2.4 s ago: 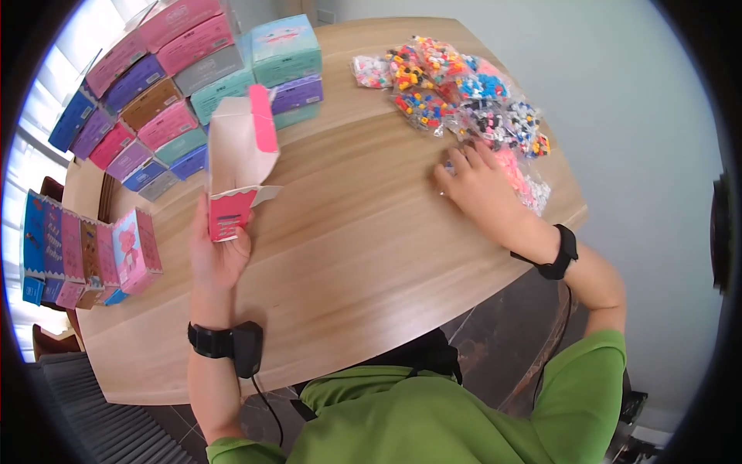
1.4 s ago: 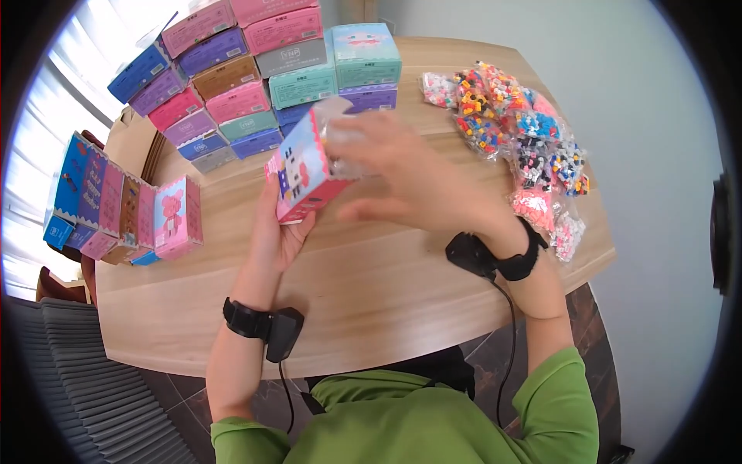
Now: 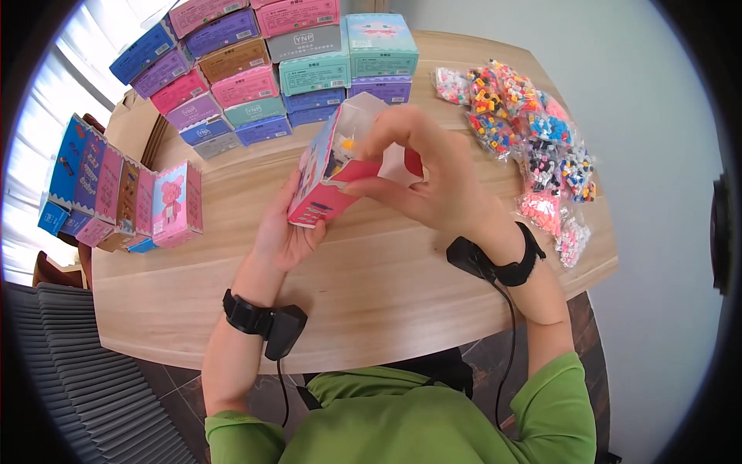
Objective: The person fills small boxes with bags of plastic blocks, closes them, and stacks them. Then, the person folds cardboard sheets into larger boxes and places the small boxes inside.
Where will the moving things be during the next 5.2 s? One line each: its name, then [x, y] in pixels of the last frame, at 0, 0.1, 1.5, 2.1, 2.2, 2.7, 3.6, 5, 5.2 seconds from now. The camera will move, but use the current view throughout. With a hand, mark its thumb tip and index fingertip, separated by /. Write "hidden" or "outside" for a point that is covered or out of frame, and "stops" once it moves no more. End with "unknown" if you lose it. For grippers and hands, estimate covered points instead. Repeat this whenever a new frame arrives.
pink box with white cat picture: [336, 168] [332, 169] [345, 176] [338, 176] [336, 176] [329, 185] [169, 181] [162, 198] [162, 198]
light blue box with pink character: [380, 44] [380, 44] [380, 44] [380, 44] [380, 44] [380, 44] [380, 44] [440, 16] [410, 78]
left hand: [288, 173]/[326, 171] [288, 173]/[327, 170] [297, 172]/[327, 173] [298, 171]/[327, 168] [294, 171]/[329, 165] [332, 243]/[291, 147] [181, 198]/[148, 183] [252, 175]/[237, 138] [303, 178]/[296, 130]
right hand: [357, 194]/[368, 172] [354, 190]/[373, 172] [369, 145]/[355, 110] [347, 151]/[366, 99] [337, 170]/[376, 92] [344, 164]/[346, 121] [339, 186]/[334, 178] outside [431, 44]/[441, 33]

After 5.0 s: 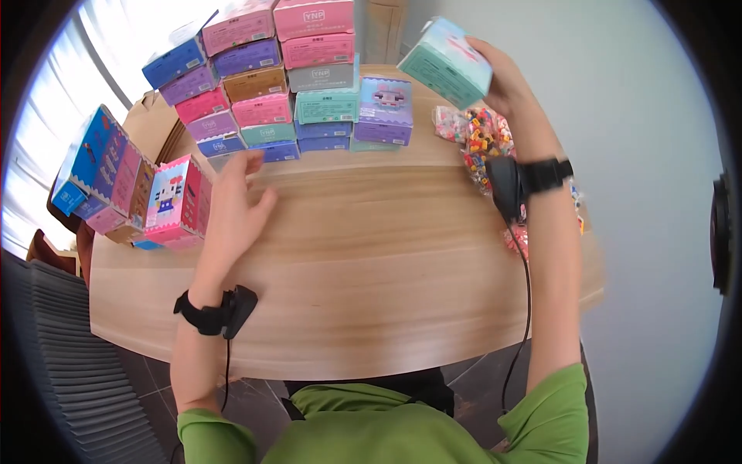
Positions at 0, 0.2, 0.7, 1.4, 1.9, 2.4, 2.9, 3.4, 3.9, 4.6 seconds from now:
light blue box with pink character: [448, 63] [418, 120] [321, 153] [333, 172] [334, 174] [337, 183] [333, 178] [327, 176] [342, 184] [339, 177]
bag of black, white and pink blocks: [530, 202] [530, 202] [530, 202] [530, 202] [525, 194] [416, 156] [377, 156] [344, 158] hidden hidden
left hand: [271, 189]/[262, 153] [321, 195]/[316, 153] [279, 159]/[301, 151] [293, 175]/[318, 172] [293, 172]/[320, 167] [300, 176]/[322, 171] [297, 174]/[322, 171] [291, 173]/[323, 166] [308, 176]/[326, 174] [341, 200]/[305, 152]
right hand: [459, 39]/[450, 42] [438, 92]/[447, 81] [378, 163]/[379, 162] [435, 183]/[444, 133] [522, 201]/[526, 180] [429, 125]/[460, 123] [385, 180]/[399, 100] [366, 166]/[374, 112] [372, 151]/[352, 130] [362, 177]/[369, 128]

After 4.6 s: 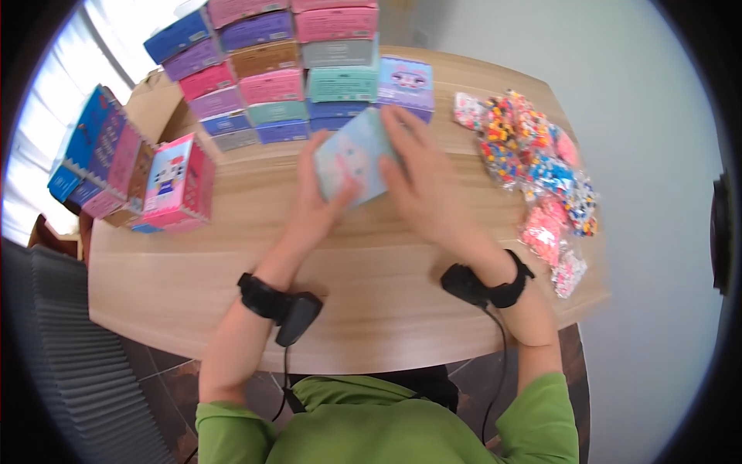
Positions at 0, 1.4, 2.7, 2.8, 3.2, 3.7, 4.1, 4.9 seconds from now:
light blue box with pink character: [357, 160] [170, 176] [159, 173] stops
purple box with cartoon character: [406, 87] [406, 87] [469, 112] [445, 139] [367, 139] [372, 154] [371, 165] [375, 167]
bag of pink and peach blocks: [543, 233] [543, 233] [543, 233] [543, 233] [543, 233] [543, 233] [543, 233] [503, 122]
left hand: [356, 184]/[319, 132] [191, 152]/[199, 118] [405, 216]/[395, 160] [407, 185]/[400, 147] [308, 146]/[337, 135] [321, 165]/[356, 153] [324, 164]/[357, 161] [333, 159]/[364, 153]
right hand: [383, 162]/[393, 109] [428, 144]/[416, 126] [485, 70]/[486, 85] [466, 102]/[469, 117] [445, 127]/[425, 127] [378, 193]/[407, 124] [498, 201]/[513, 150] [509, 123]/[539, 126]

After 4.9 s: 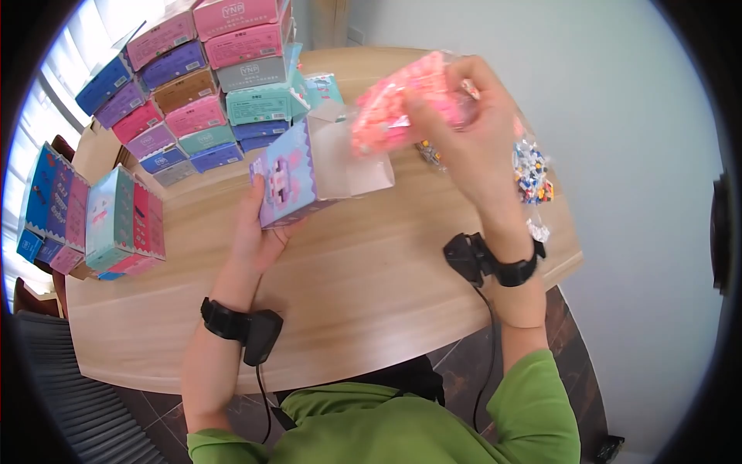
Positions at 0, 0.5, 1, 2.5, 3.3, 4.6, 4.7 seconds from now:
purple box with cartoon character: [296, 174] [294, 170] [307, 182] [290, 173] [289, 173] [94, 209] [93, 206]
left hand: [256, 174]/[287, 162] [252, 174]/[286, 164] [265, 176]/[295, 171] [251, 176]/[275, 163] [251, 176]/[273, 161] [279, 195]/[296, 180] [278, 194]/[295, 180]
right hand: [410, 104]/[446, 100] [326, 170]/[336, 89] [318, 163]/[306, 108] [309, 162]/[321, 110] [308, 171]/[319, 111] [89, 243]/[93, 178] [91, 239]/[92, 187]

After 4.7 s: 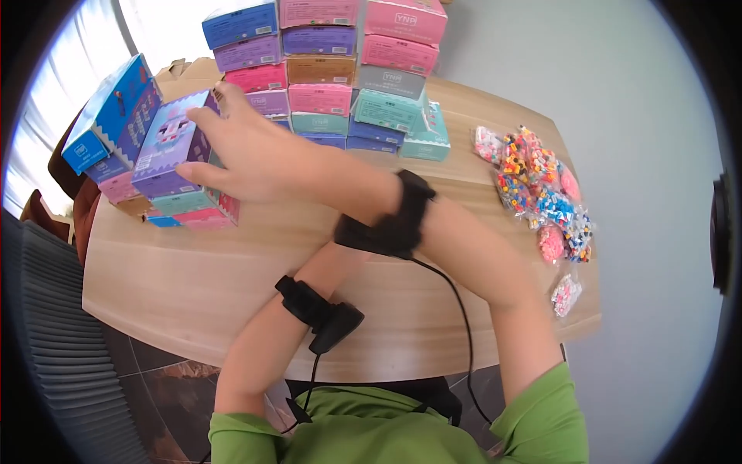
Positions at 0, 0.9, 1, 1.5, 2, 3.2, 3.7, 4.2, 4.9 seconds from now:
teal box with scalloped trim: [428, 132] [452, 134] [470, 128] [429, 188] [424, 188] [412, 186] [408, 177] [412, 188] [416, 193]
bag of white and pink blocks: [566, 295] [566, 295] [566, 295] [566, 295] [566, 295] [500, 187] [463, 176] hidden hidden
left hand: [379, 197]/[391, 189] [384, 184]/[403, 185] [390, 186]/[403, 186] [398, 191]/[397, 174] [385, 184]/[402, 179] [390, 185]/[389, 170] [383, 177]/[392, 169] [386, 180]/[398, 175] [394, 186]/[403, 182]
right hand: [186, 173]/[198, 120] [454, 104]/[467, 116] [480, 94]/[488, 109] [484, 176]/[468, 163] [458, 215]/[476, 158] [519, 171]/[520, 163] [476, 186]/[469, 180] [469, 203]/[465, 194] [475, 175]/[481, 171]

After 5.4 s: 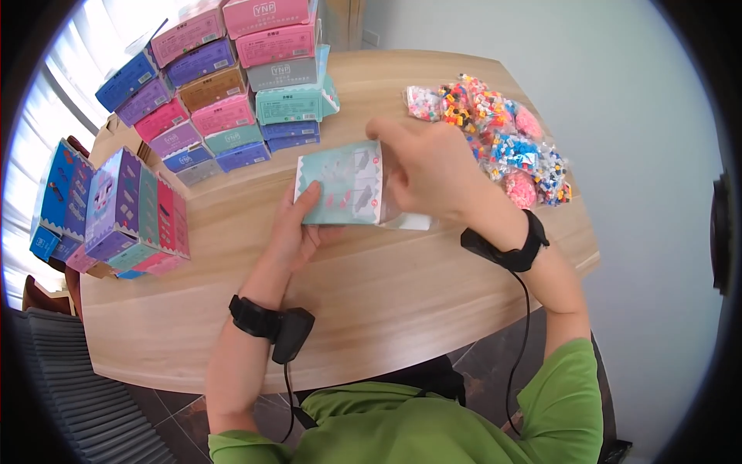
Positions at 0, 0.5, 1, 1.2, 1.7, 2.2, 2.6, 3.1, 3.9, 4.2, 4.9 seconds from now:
teal box with scalloped trim: [341, 184] [330, 176] [325, 172] [326, 168] [332, 169] [317, 166] [324, 160] [100, 187] [92, 196] stops
light pink box with scalloped trim: [268, 14] [268, 14] [268, 14] [268, 14] [268, 14] [268, 14] [268, 14] [268, 14] [269, 1] [287, 5] [305, 151]
left hand: [315, 181]/[325, 169] [300, 178]/[322, 170] [291, 175]/[315, 164] [293, 174]/[309, 161] [298, 174]/[305, 161] [294, 174]/[296, 159] [277, 178]/[293, 153] [275, 181]/[303, 170] [287, 175]/[319, 167] [288, 176]/[320, 168] [276, 182]/[291, 153]
right hand: [397, 159]/[379, 136] [392, 170]/[367, 125] [372, 160]/[349, 117] [392, 131]/[395, 77] [366, 132]/[346, 112] [343, 161]/[359, 113] [352, 156]/[350, 116] [95, 134]/[104, 138] outside outside [323, 171]/[338, 157]

